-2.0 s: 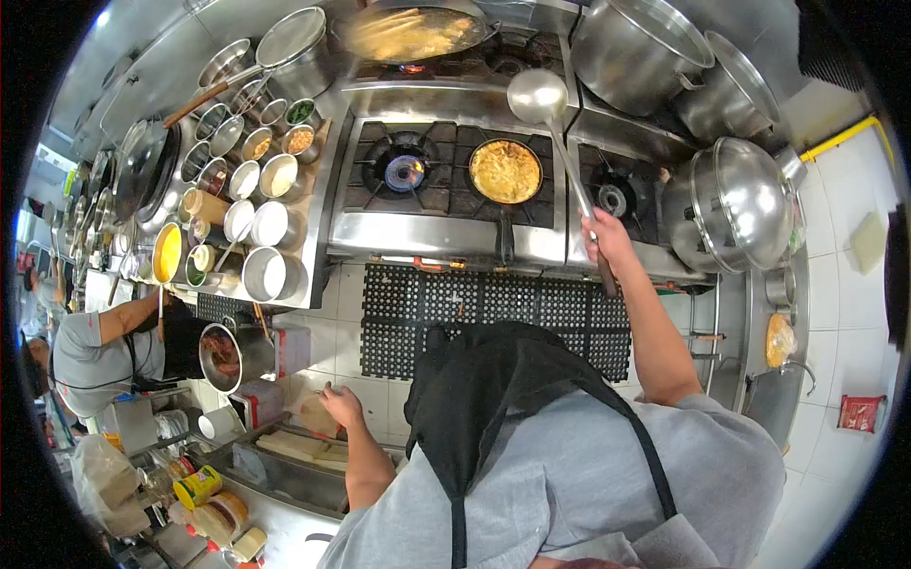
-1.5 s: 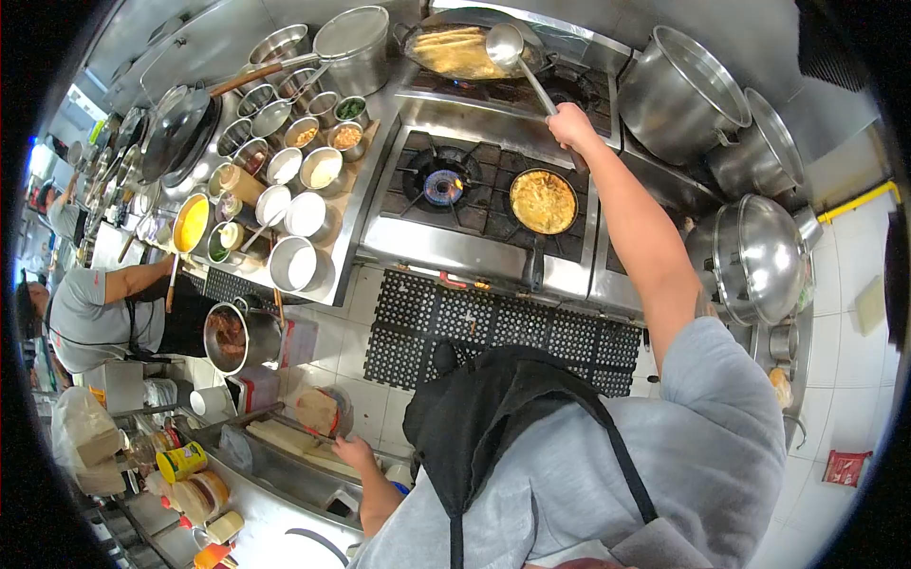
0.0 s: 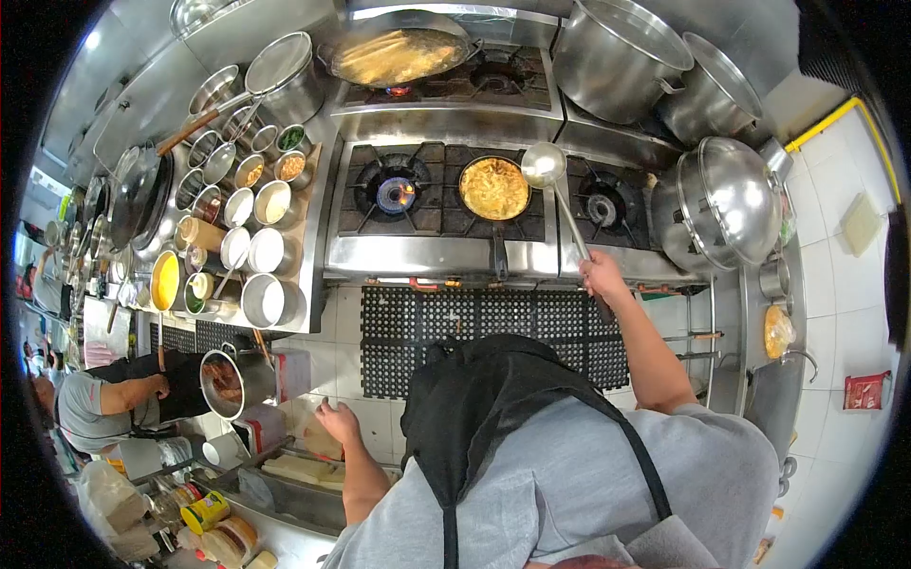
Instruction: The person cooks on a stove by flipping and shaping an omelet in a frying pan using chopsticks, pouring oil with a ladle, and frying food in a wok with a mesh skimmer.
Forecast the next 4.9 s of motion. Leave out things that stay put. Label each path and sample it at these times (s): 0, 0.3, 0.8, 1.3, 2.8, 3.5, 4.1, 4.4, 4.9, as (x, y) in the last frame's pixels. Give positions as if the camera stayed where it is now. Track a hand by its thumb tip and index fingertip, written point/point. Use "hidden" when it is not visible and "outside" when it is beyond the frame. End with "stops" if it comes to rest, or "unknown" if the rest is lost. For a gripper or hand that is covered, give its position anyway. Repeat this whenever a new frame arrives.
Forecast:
long steel ladle: (567, 216) (561, 204) (559, 211) (547, 151) (527, 185) (525, 213) (555, 231) (534, 209) (530, 205)
left hand: (338, 407)/(324, 400) (340, 412)/(327, 406) (346, 418)/(332, 412) (346, 407)/(332, 402) (350, 416)/(335, 410) (349, 415)/(336, 410) (354, 408)/(340, 401) (356, 406)/(342, 398) (375, 407)/(362, 400)
right hand: (580, 261)/(580, 263) (575, 251)/(576, 251) (586, 267)/(588, 257) (575, 216)/(571, 213) (557, 230)/(555, 231) (547, 255)/(546, 255) (589, 276)/(587, 268) (561, 256)/(561, 248) (563, 268)/(564, 247)

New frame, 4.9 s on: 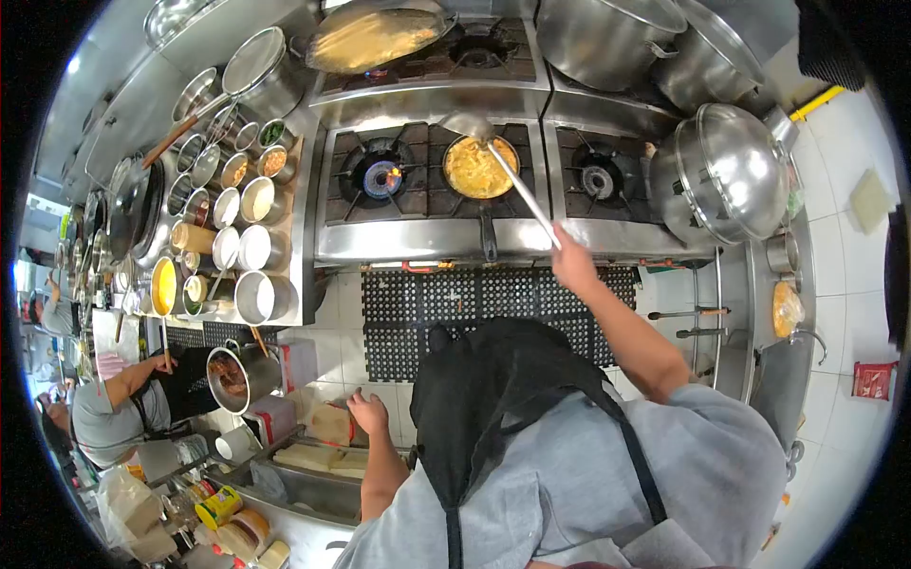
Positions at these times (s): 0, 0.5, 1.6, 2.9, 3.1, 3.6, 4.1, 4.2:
long steel ladle: (515, 182) (598, 168) (594, 187) stops
metal-handled mesh skimmer: (252, 61) (252, 61) (252, 61) (252, 61) (252, 61) (247, 59) (352, 15) (354, 17)
left hand: (371, 395)/(358, 389) (477, 245)/(469, 246) (483, 234)/(477, 238) (403, 279)/(388, 281) (286, 204)/(265, 205) (215, 129)/(209, 136) (237, 64)/(232, 64) (238, 64)/(234, 64)
right hand: (552, 247)/(553, 224) (608, 228)/(614, 210) (623, 296)/(623, 275) (594, 322)/(596, 323) (594, 331)/(594, 328) (536, 333)/(536, 333) (516, 346)/(512, 347) (512, 352)/(508, 353)

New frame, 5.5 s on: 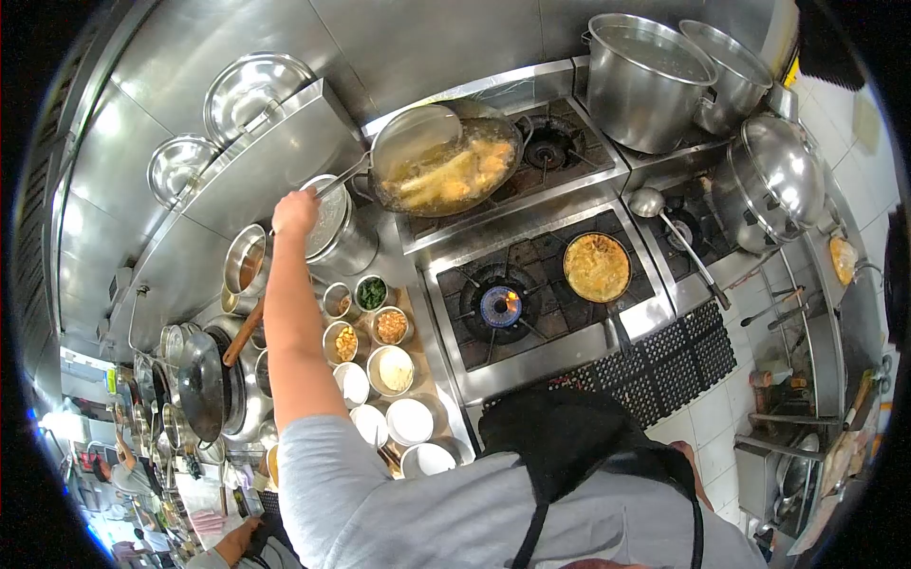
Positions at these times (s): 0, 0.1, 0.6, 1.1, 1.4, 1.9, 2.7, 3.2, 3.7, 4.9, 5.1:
metal-handled mesh skimmer: (414, 144) (399, 154) (409, 177) (403, 166) (414, 145) (436, 115) (437, 121) (441, 124) (411, 131) (440, 137) (438, 114)
left hand: (314, 202)/(308, 198) (311, 209)/(306, 203) (325, 232)/(313, 240) (320, 226)/(312, 227) (315, 201)/(309, 203) (326, 194)/(315, 194) (332, 188)/(319, 186) (344, 199)/(323, 192) (311, 227)/(299, 227) (354, 220)/(346, 221) (357, 211)/(351, 212)
right hand: (672, 444)/(670, 445) (674, 439)/(672, 440) (671, 437)/(671, 435) (649, 418)/(651, 418) (598, 379)/(596, 380) (574, 367)/(570, 367) (575, 368)/(571, 369) (562, 372)/(555, 371) (653, 423)/(654, 422) (671, 425)/(669, 429) (667, 416)/(666, 419)

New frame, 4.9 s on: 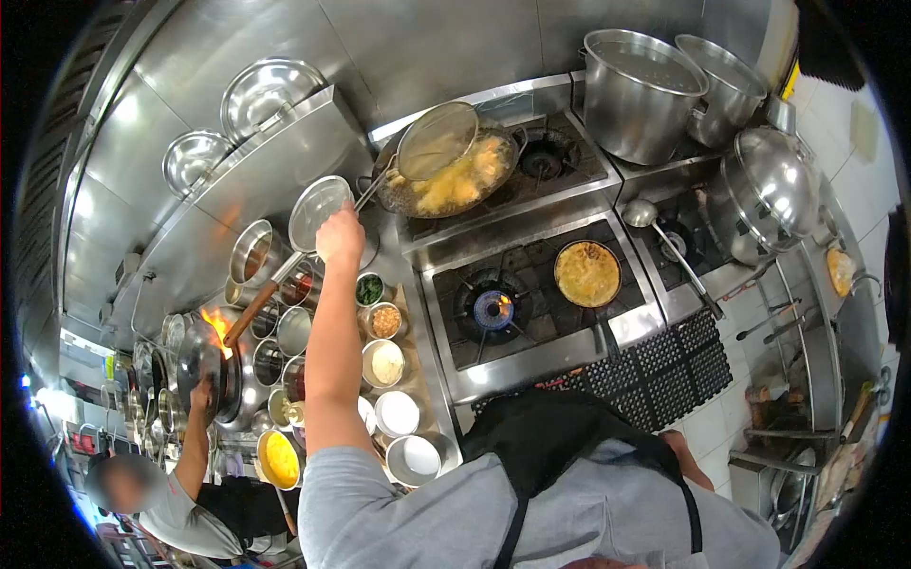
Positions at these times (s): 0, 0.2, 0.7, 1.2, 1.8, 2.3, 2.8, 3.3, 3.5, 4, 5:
metal-handled mesh skimmer: (436, 142) (434, 121) (452, 115) (439, 146) (427, 145) (325, 191) (314, 220) (341, 292) hidden hidden hidden
left hand: (354, 214)/(347, 215) (357, 206)/(352, 207) (379, 192)/(373, 191) (361, 227)/(351, 224) (357, 250)/(347, 250) (301, 290)/(293, 298) (301, 305)/(286, 299) (426, 410)/(411, 410) (579, 439)/(575, 438) (629, 473)/(629, 468) (631, 478)/(631, 473)
right hand: (660, 432)/(657, 436) (655, 423)/(654, 426) (654, 426)/(653, 426) (657, 431)/(655, 437) (653, 427)/(650, 430) (652, 434)/(650, 436) (653, 419)/(650, 422) (688, 394)/(689, 391) (625, 417)/(623, 414) (554, 373)/(549, 372) (554, 372)/(550, 370)

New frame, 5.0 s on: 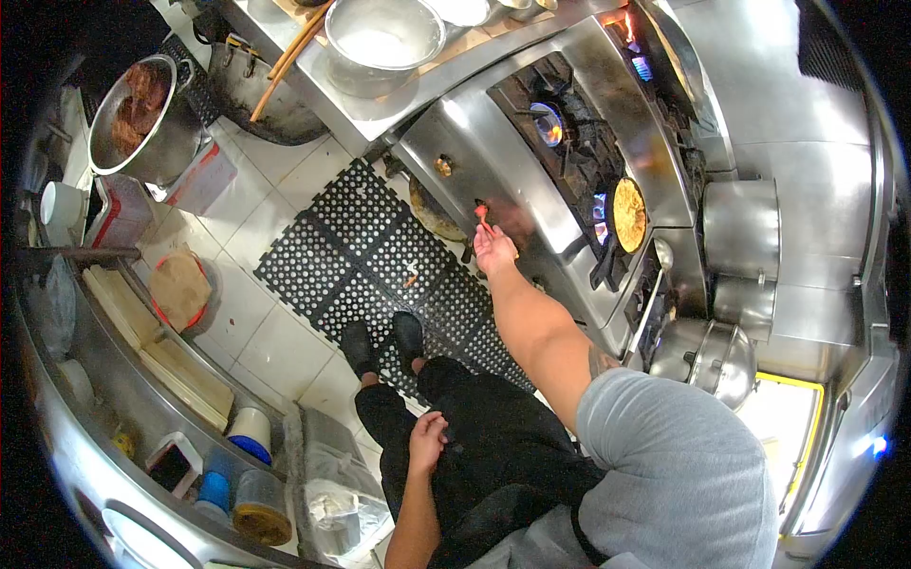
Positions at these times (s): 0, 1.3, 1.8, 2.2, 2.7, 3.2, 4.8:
left hand: (441, 420)/(441, 414) (442, 422)/(441, 416) (442, 420)/(442, 415) (442, 420)/(442, 414) (442, 420)/(442, 415) (440, 421)/(441, 416) (608, 278)/(598, 264)
right hand: (499, 229)/(493, 224) (499, 229)/(493, 225) (500, 232)/(493, 225) (501, 233)/(494, 228) (501, 233)/(495, 229) (501, 234)/(494, 228) (578, 473)/(574, 471)

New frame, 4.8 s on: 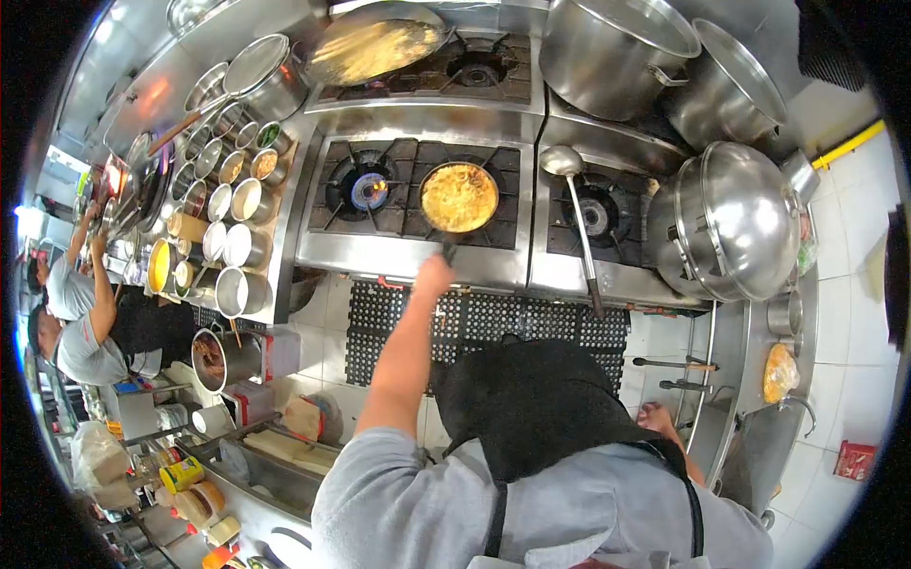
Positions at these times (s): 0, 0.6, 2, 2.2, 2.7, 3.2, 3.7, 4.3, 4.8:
long wooden chopsticks: (235, 333) (235, 333) (235, 333) (235, 333) (235, 333) (235, 333) (221, 321) (216, 358) (363, 242)
left hand: (446, 269)/(437, 263) (438, 271)/(426, 268) (432, 265)/(423, 269) (444, 261)/(436, 265) (456, 261)/(444, 258) (358, 386)/(350, 393) (238, 348)/(221, 349) (228, 391)/(222, 384) (344, 290)/(353, 281)
right hand: (638, 417)/(636, 416) (636, 373)/(631, 374) (618, 396)/(613, 388) (618, 395)/(614, 391) (616, 380)/(614, 371) (521, 319)/(519, 315) (389, 337)/(391, 326) (358, 342)/(364, 331) (346, 272)/(341, 272)

